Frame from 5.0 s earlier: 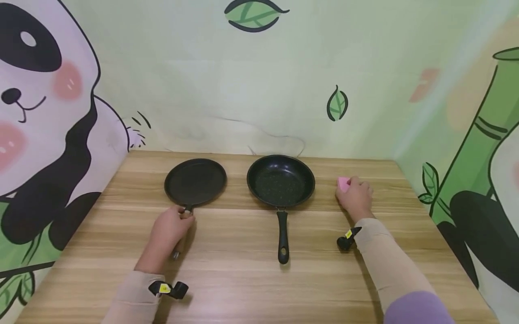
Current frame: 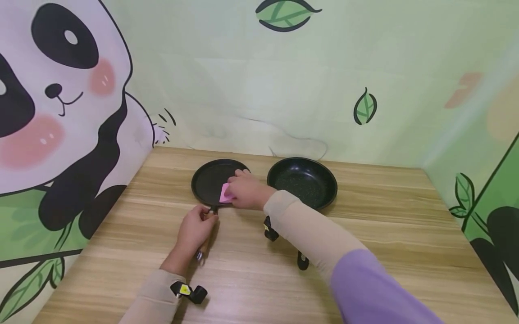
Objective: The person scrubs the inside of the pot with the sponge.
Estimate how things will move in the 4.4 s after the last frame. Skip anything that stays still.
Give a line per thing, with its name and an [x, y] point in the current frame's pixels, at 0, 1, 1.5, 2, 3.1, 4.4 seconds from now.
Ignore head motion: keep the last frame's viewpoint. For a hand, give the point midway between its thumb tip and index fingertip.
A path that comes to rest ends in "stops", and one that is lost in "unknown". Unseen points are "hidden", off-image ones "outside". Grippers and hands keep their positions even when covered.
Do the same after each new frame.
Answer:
pink sponge: [227, 193] [247, 179] [245, 171] [246, 177] [245, 189] [246, 174]
right hand: [228, 196] [250, 181] [249, 171] [249, 177] [248, 187] [248, 174]

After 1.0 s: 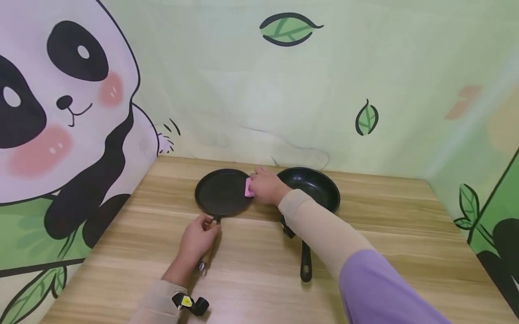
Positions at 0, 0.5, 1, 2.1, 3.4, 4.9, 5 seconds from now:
pink sponge: [250, 187] [248, 180] [249, 185] [248, 198] [249, 182] [248, 188] [246, 186]
left hand: [217, 220] [217, 220] [217, 219] [210, 221] stops

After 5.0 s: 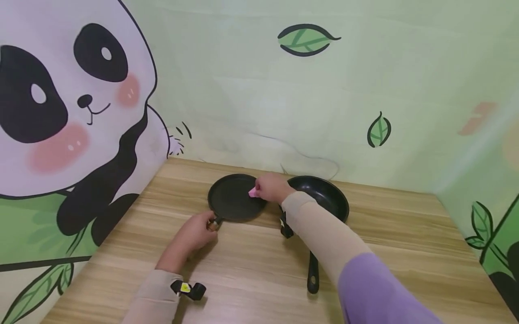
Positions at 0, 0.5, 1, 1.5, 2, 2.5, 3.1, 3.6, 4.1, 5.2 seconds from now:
pink sponge: [255, 192] [249, 186] [243, 183] [238, 183] [235, 183] [233, 183] [224, 187] [219, 193] [221, 204] [218, 188]
right hand: [254, 192] [250, 186] [244, 184] [239, 184] [235, 184] [232, 184] [224, 186] [220, 192] [223, 203] [224, 185]

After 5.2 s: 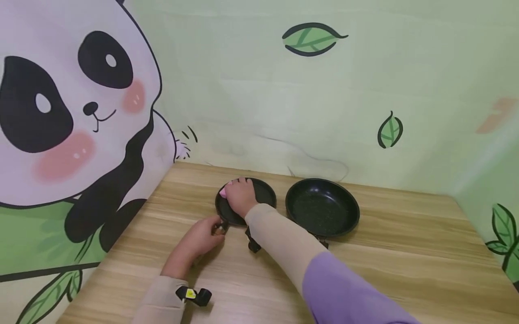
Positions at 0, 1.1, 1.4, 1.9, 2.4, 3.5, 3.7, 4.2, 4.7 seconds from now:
pink sponge: [225, 192] [236, 214] [227, 208] [225, 192] [223, 201] [256, 197] [249, 192] [225, 198] [231, 211]
right hand: [230, 188] [237, 214] [230, 207] [227, 191] [225, 201] [255, 195] [250, 190] [227, 199] [233, 212]

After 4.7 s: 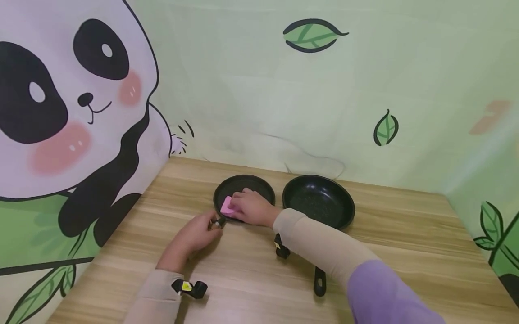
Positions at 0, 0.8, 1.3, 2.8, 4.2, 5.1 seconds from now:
pink sponge: [228, 207] [247, 209] [228, 208] [231, 184] [261, 199] [241, 190]
right hand: [230, 208] [247, 209] [231, 207] [234, 184] [259, 197] [243, 190]

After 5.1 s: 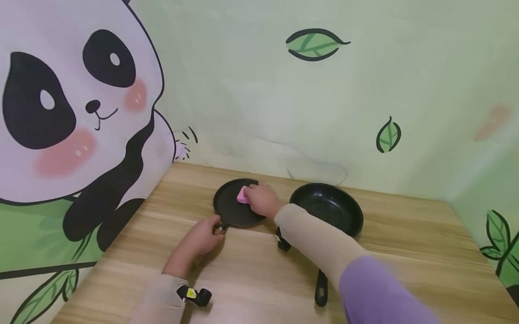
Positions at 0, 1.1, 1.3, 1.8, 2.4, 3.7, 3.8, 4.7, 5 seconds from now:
pink sponge: [243, 195] [229, 195] [221, 204] [237, 188] [225, 195] [247, 186] [252, 184] [262, 176] [273, 173]
left hand: [222, 226] [222, 226] [222, 226] [222, 227] [223, 228] [225, 224] [225, 223] [229, 206] [246, 202]
right hand: [246, 195] [230, 196] [224, 205] [236, 189] [227, 198] [246, 191] [250, 188] [262, 179] [270, 176]

